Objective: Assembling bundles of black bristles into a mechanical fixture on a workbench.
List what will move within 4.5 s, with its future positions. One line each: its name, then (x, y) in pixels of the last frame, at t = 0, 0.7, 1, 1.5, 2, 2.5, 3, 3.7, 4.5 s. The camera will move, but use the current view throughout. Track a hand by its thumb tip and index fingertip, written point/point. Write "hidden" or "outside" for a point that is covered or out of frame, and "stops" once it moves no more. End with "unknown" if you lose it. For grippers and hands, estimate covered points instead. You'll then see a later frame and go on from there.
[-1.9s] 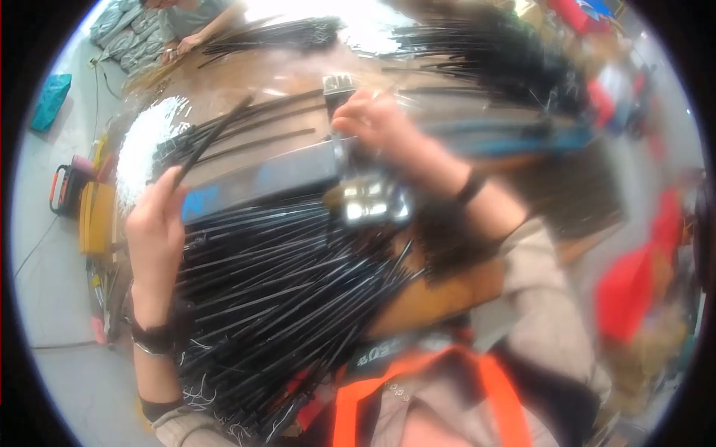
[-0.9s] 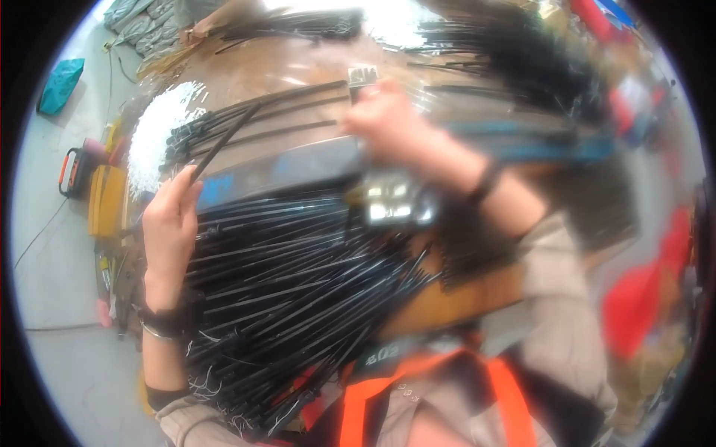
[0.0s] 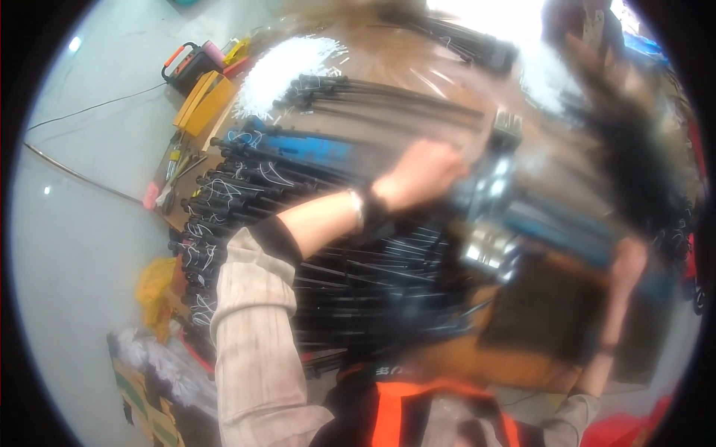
black umbrella shaft: (364, 160) (419, 154) (427, 158) (405, 137) (361, 152) (361, 152) hidden hidden hidden
black umbrella shaft: hidden hidden hidden hidden hidden (333, 272) (524, 259) (516, 215) (398, 90)
long thin spring: hidden hidden hidden (567, 308) (542, 296) (532, 294) (576, 280) (560, 262) (572, 229)
metal fixture slider: (621, 246) (635, 262) stops
left hand: (466, 174)/(454, 169) (452, 167)/(448, 165) (453, 168)/(447, 167) (423, 134)/(425, 131) (405, 272)/(397, 265) (471, 296)/(462, 283) (505, 257)/(539, 257) (517, 227)/(552, 232) (382, 100)/(395, 80)
right hand: (622, 246)/(624, 242) (544, 268)/(554, 256) (526, 262)/(534, 249) (516, 306)/(520, 297) (510, 290)/(512, 290) (498, 298)/(496, 295) (568, 285)/(584, 272) (566, 266)/(580, 255) (567, 229)/(569, 222)

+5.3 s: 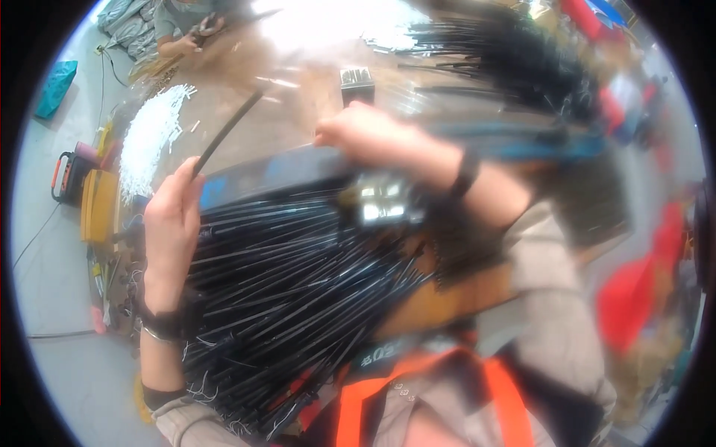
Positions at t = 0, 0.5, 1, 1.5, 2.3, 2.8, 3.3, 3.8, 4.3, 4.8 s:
black umbrella shaft: (192, 173) (230, 161) (246, 172) (241, 169) (250, 149) (261, 104) stops
black umbrella shaft: hidden hidden hidden hidden hidden (282, 286) (290, 273) (319, 263) (392, 192) (429, 143)
long thin spring: hidden hidden hidden hidden hidden (470, 206) (476, 206) (485, 219) (497, 198) (523, 186)
metal fixture slider: (548, 136) (539, 121) (528, 126) (555, 138) stops
left hand: (196, 178)/(195, 156) (310, 150)/(314, 142) (339, 144)/(327, 145) (331, 141)/(324, 147) (318, 134)/(314, 136) (356, 255)/(356, 254) (362, 265)/(375, 240) (385, 262)/(401, 233) (424, 208)/(447, 192) (460, 159)/(478, 151)
right hand: (333, 139)/(331, 133) (528, 128)/(526, 125) (527, 130)/(528, 127) (478, 180)/(476, 168) (446, 205)/(444, 188) (433, 216)/(433, 207) (433, 219)/(426, 211) (458, 228)/(457, 214) (487, 206)/(499, 185) (532, 172)/(546, 157)

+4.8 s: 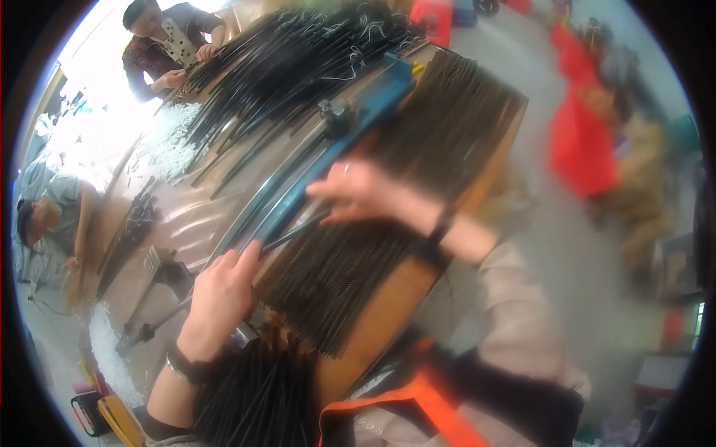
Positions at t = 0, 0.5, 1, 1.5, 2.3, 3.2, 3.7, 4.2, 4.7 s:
black umbrella shaft: (201, 293) (169, 332) (175, 368) (114, 372) (141, 392) (159, 363) (164, 355) (158, 348) (146, 362)
long thin spring: (333, 210) (298, 235) (259, 292) (183, 245) (202, 244) hidden hidden hidden hidden
metal fixture slider: (336, 121) (336, 121) (336, 121) (336, 121) (336, 121) (301, 153) (339, 124) stops
left hand: (239, 270)/(246, 248) (202, 308)/(208, 286) (189, 354)/(189, 335) (118, 389)/(113, 385) (143, 399)/(137, 394) (186, 314)/(185, 318) (183, 311)/(183, 316) (176, 308)/(175, 311) (166, 333)/(158, 324)
right hand: (334, 185)/(333, 159) (305, 239)/(299, 225) (261, 285)/(251, 267) (184, 283)/(182, 277) (205, 253)/(203, 256) (296, 180)/(276, 174) (279, 277)/(258, 270) (264, 298)/(259, 287) (309, 309)/(301, 307)

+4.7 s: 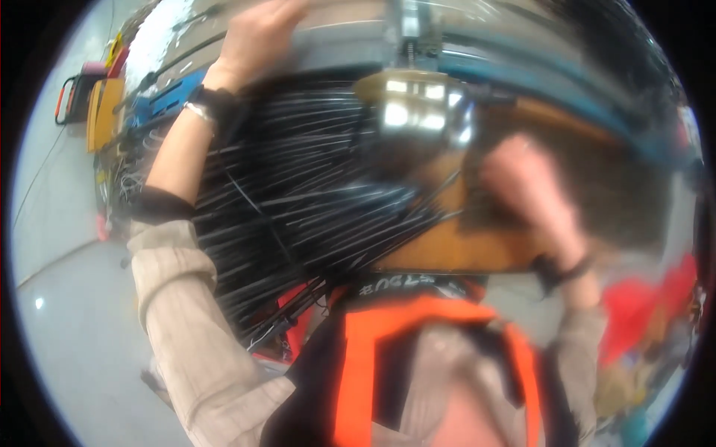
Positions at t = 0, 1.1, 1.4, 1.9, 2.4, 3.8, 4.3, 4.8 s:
black umbrella shaft: hidden (269, 224) (326, 179) (526, 40) (583, 79) (99, 57) (134, 59) (172, 43)
long thin spring: (537, 162) (527, 171) (532, 189) (595, 151) (644, 183) (565, 73) outside (458, 2)
left hand: (300, 24)/(303, 9) (428, 198)/(433, 188) (441, 189)/(428, 190) (515, 77)/(538, 75) (555, 99)/(578, 99) outside (140, 62)/(136, 51) (169, 58)/(169, 42)
right hand: (494, 173)/(495, 164) (500, 185)/(489, 161) (503, 201)/(507, 170) (578, 156)/(599, 136) (634, 168)/(647, 165) (559, 77)/(555, 56) outside (445, 13)/(440, 10)

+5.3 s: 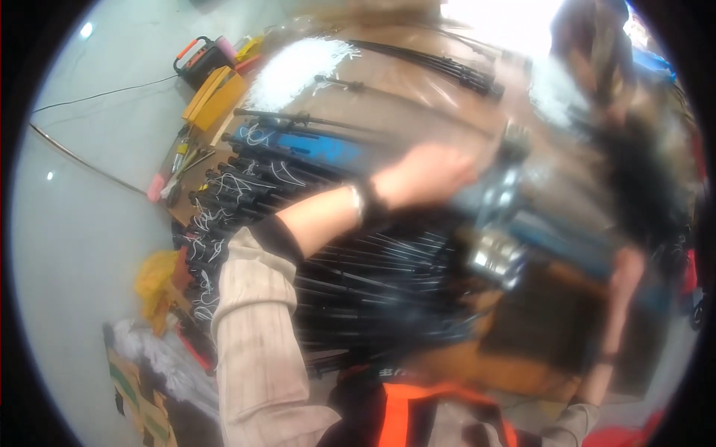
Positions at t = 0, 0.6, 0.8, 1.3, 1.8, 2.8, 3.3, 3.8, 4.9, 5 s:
black umbrella shaft: (369, 165) (370, 160) (391, 171) (392, 160) (362, 129) (359, 138) stops
black umbrella shaft: hidden hidden hidden hidden hidden hidden hidden (379, 278) (541, 233) (547, 234)
long thin spring: hidden hidden hidden hidden (565, 316) (549, 303) (534, 314) (520, 324) (581, 289) (585, 293)
metal fixture slider: (626, 257) (614, 250) (637, 272) stops
left hand: (474, 176)/(464, 170) (474, 180)/(462, 176) (467, 175)/(460, 175) (465, 175)/(459, 174) (424, 135)/(416, 133) (414, 224)/(414, 215) (369, 222)/(402, 223) (407, 290)/(449, 290) (543, 255)/(562, 256) (552, 256)/(570, 258)
right hand: (621, 255)/(621, 255) (608, 258)/(610, 244) (571, 268)/(575, 255) (533, 269)/(537, 256) (527, 315)/(531, 304) (511, 303)/(514, 301) (510, 300)/(511, 294) (485, 322)/(492, 306) (587, 297)/(602, 287) (593, 300)/(607, 290)

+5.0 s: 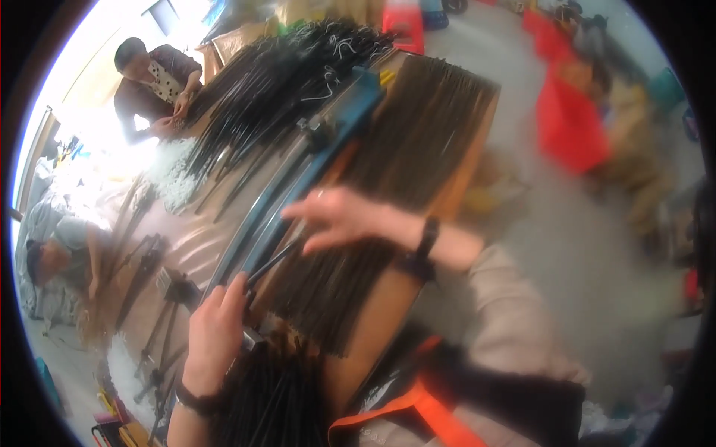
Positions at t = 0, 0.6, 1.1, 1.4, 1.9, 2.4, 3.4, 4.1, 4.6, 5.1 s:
black umbrella shaft: (210, 315) (186, 329) (183, 376) (188, 383) (135, 392) (160, 416) (171, 405) (191, 386) (184, 383) (192, 383)
long thin spring: (308, 230) (289, 240) (258, 291) (252, 313) (185, 271) (170, 267) hidden hidden hidden hidden
metal fixture slider: (317, 134) (317, 134) (317, 134) (317, 134) (317, 134) (317, 134) (288, 155) (277, 171) (217, 290) (217, 290)
left hand: (236, 303)/(242, 279) (222, 313)/(226, 289) (207, 357)/(204, 338) (201, 364)/(199, 345) (141, 398)/(131, 388) (164, 420)/(154, 412) (188, 367)/(185, 357) (200, 325)/(198, 333) stops
right hand: (318, 218)/(313, 196) (292, 252)/(278, 235) (250, 306)/(241, 290) (245, 324)/(227, 304) (187, 305)/(182, 302) (188, 325)/(186, 320) (281, 170)/(279, 170) (290, 176)/(280, 173) (274, 278)/(259, 270) (270, 291)/(262, 281)

